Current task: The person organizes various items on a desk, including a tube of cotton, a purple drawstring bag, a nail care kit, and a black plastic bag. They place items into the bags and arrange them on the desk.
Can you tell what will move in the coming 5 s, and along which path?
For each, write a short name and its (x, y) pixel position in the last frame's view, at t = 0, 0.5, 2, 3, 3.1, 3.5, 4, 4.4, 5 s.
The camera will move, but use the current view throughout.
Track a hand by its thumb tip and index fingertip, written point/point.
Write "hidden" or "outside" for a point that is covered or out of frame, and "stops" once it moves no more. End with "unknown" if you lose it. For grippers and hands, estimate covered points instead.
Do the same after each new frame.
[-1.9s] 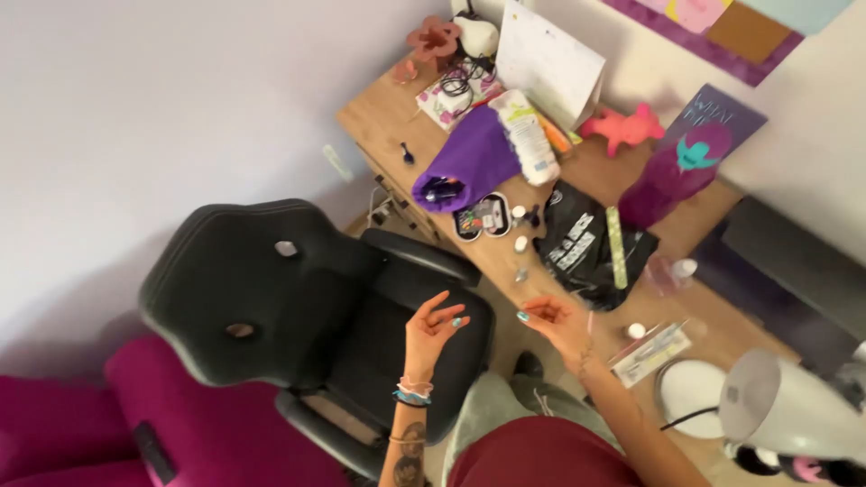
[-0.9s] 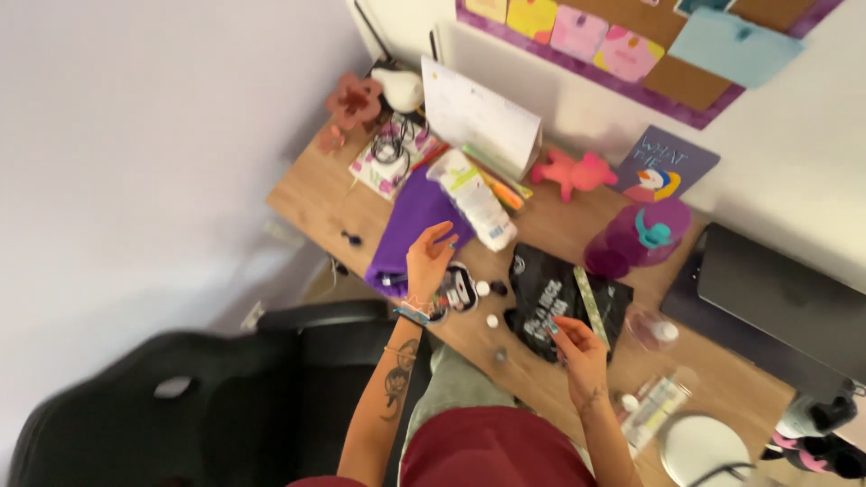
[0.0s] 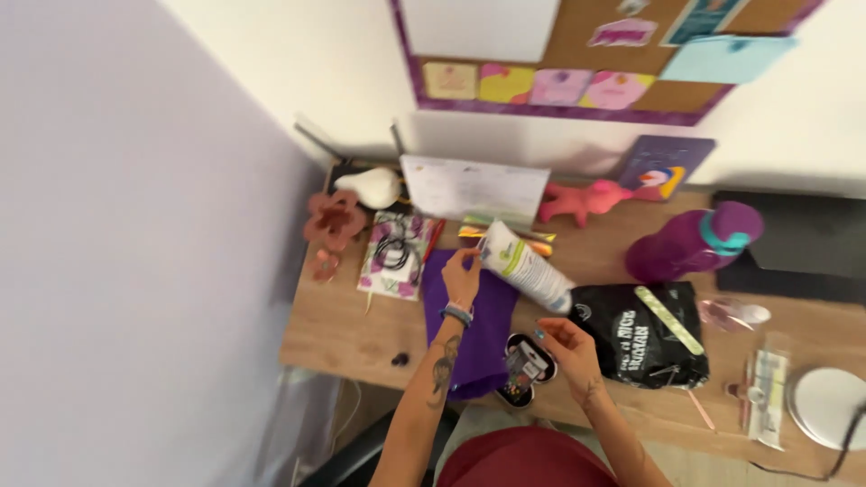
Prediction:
white plastic tube pack of cotton pads: (526, 269) (521, 277) (504, 305) (517, 305) (519, 303) (524, 283) (527, 298) stops
left hand: (478, 254)/(478, 251) (496, 272)/(501, 270) (480, 286)/(475, 264) (515, 294)/(514, 278) (509, 288)/(505, 273) (501, 275)/(500, 268) (503, 278)/(505, 276) stops
right hand: (538, 334)/(538, 323) (528, 286)/(529, 257) (520, 292)/(509, 282) (543, 280)/(546, 270) (545, 279)/(547, 270) (543, 275)/(544, 269) (535, 289)/(535, 274) (524, 284)/(524, 279) (526, 282)/(530, 282)

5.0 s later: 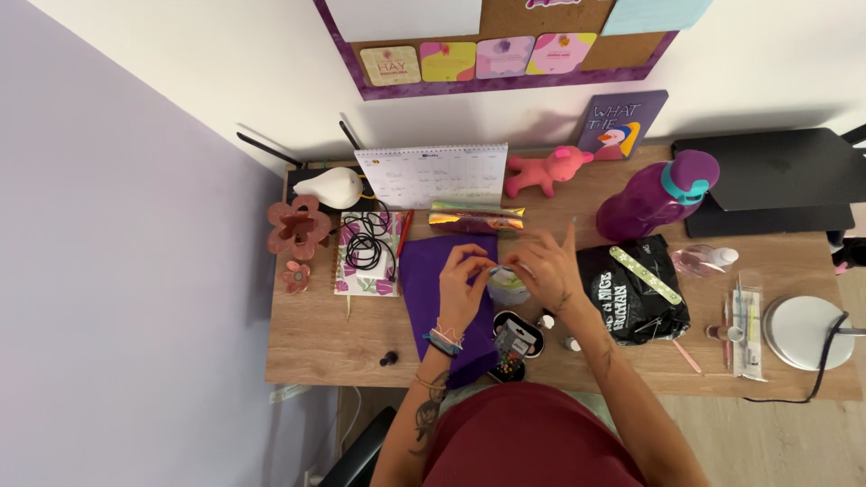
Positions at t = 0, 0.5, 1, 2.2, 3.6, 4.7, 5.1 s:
white plastic tube pack of cotton pads: (507, 284) (513, 276) (507, 271) (517, 238) stops
purple fabric bag: (449, 308) (449, 308) (449, 308) (437, 293) (426, 283) (430, 261) (450, 252)
left hand: (489, 265)/(492, 265) (480, 255)/(483, 253) (468, 250)/(469, 246) (442, 360)/(427, 315) (385, 253)/(382, 245) (360, 243)/(364, 236) (395, 247)/(401, 244)
right hand: (508, 264)/(511, 263) (538, 250)/(541, 251) (542, 246)/(545, 241) (481, 363)/(495, 334) (485, 257)/(494, 265) (474, 238)/(478, 239) (504, 221)/(507, 224)

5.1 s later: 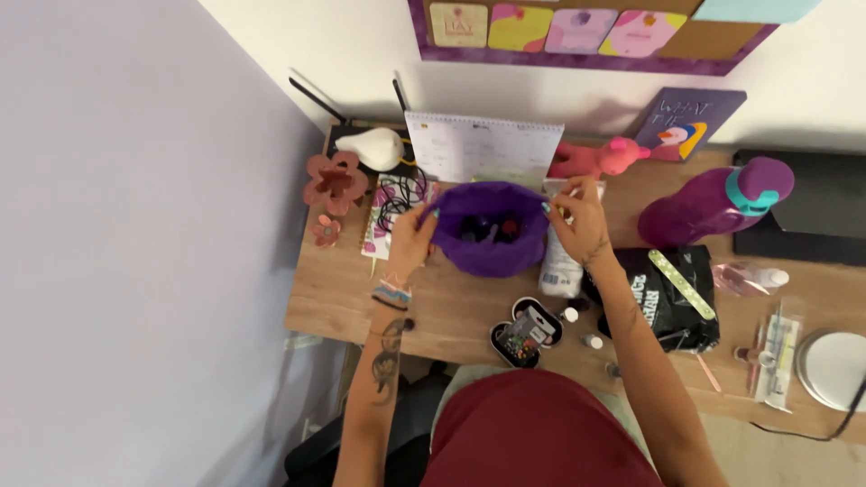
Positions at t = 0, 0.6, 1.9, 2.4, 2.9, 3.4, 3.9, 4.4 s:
purple fabric bag: (491, 229) (493, 263) (477, 266) (477, 266) (477, 266) (477, 266) (483, 266) (485, 261)
dark blue nail polish bottle: (409, 325) hidden (405, 328) (422, 285) (491, 264) (477, 272) (488, 276) (482, 263)
left hand: (434, 215)/(441, 214) (462, 255)/(454, 230) (393, 354)/(384, 336) (431, 307)/(433, 275) (496, 283)/(485, 258) (486, 289)/(473, 276) (467, 264)/(462, 267) (452, 267)/(471, 238)
right hand: (548, 206)/(550, 210) (531, 253)/(546, 249) (408, 325)/(402, 321) (423, 271)/(409, 260) (499, 250)/(491, 239) (475, 265)/(470, 246) (484, 285)/(485, 267) (493, 269)/(487, 255)

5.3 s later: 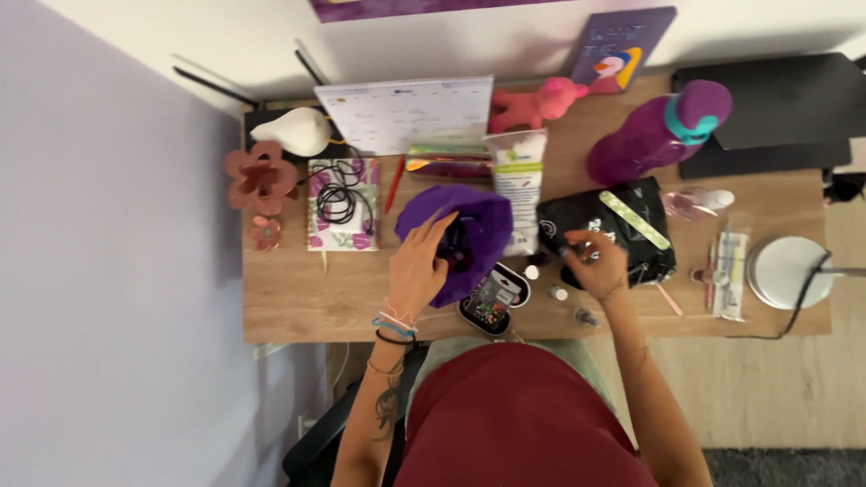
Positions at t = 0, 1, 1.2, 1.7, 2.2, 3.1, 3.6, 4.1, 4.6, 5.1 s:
dark nail polish bottle with navy cap: (540, 258) (532, 228) (463, 249) (465, 237) (478, 231) (510, 249) (498, 261) (497, 249) (493, 290) (497, 263)
left hand: (434, 261)/(458, 212) (431, 261)/(441, 210) (430, 259)/(438, 211) (426, 261)/(444, 221) (452, 250)/(459, 219) (510, 253)/(502, 251) (510, 262)/(491, 273) (496, 246)/(484, 256) (529, 316)/(501, 319) (511, 260)/(491, 276)
right hand: (566, 252)/(570, 233) (545, 241)/(551, 227) (465, 249)/(463, 237) (468, 242)/(471, 228) (491, 222)/(489, 205) (556, 221)/(527, 239) (561, 229)/(532, 252) (538, 221)/(524, 253) (545, 242)/(528, 276) (556, 215)/(540, 244)

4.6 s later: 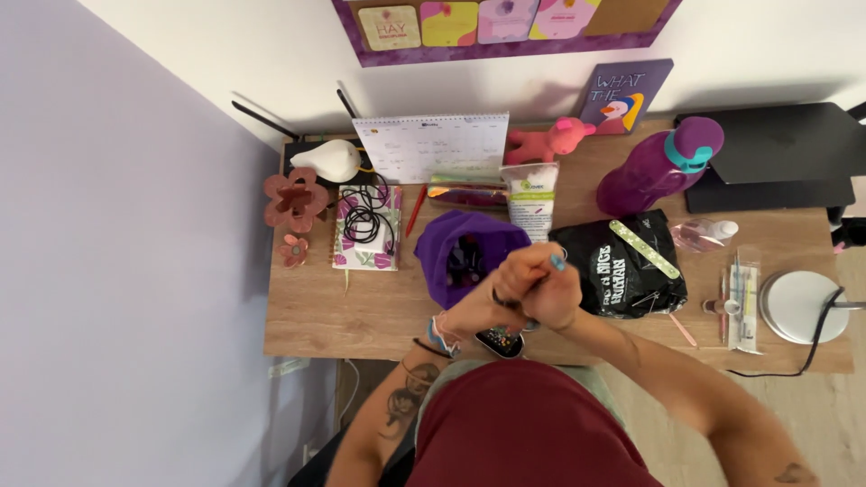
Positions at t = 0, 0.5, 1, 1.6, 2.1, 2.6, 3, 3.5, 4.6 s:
dark nail polish bottle with navy cap: (506, 296) (510, 278) (504, 273) (520, 265) (529, 262) (527, 279) (514, 252) (535, 277) (528, 289)
left hand: (539, 323)/(513, 324) (524, 279)/(504, 292) (522, 284)/(519, 273) (495, 256)/(511, 296) (545, 281)/(526, 263) (503, 269)/(521, 309) (525, 261)/(504, 251) (530, 285)/(542, 317) (552, 313)/(537, 286)
right hand: (554, 249)/(539, 285) (564, 229)/(550, 256) (590, 238)/(561, 250) (525, 246)/(543, 237) (534, 237)/(560, 240) (531, 246)/(549, 246) (523, 238)/(532, 223) (541, 252)/(550, 243) (614, 244)/(614, 233)

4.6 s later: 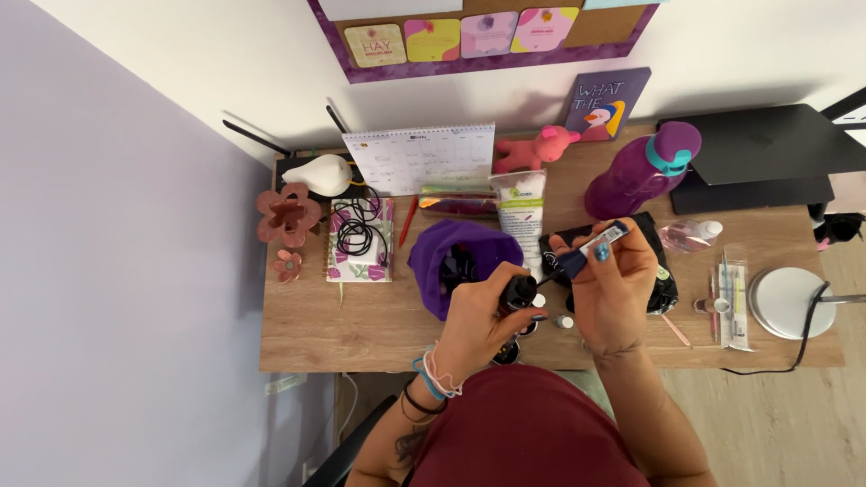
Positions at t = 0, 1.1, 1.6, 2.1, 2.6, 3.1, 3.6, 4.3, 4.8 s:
dark nail polish bottle with navy cap: (518, 291) (523, 293) (523, 292) (522, 289) (530, 281) (534, 276) (517, 254) (506, 263) (499, 248)
left hand: (542, 313)/(528, 287) (549, 313)/(534, 285) (550, 310)/(534, 279) (549, 307)/(534, 279) (549, 308)/(537, 281) (531, 288)/(549, 299) (532, 267)/(510, 252) (517, 274)/(508, 265) (514, 260)/(491, 245)
right hand: (599, 243)/(600, 233) (612, 239)/(613, 232) (617, 245)/(614, 222) (623, 243)/(619, 219) (549, 264)/(552, 237) (544, 253)/(545, 251) (524, 236)/(529, 218) (508, 247)/(509, 229) (503, 233)/(504, 213)

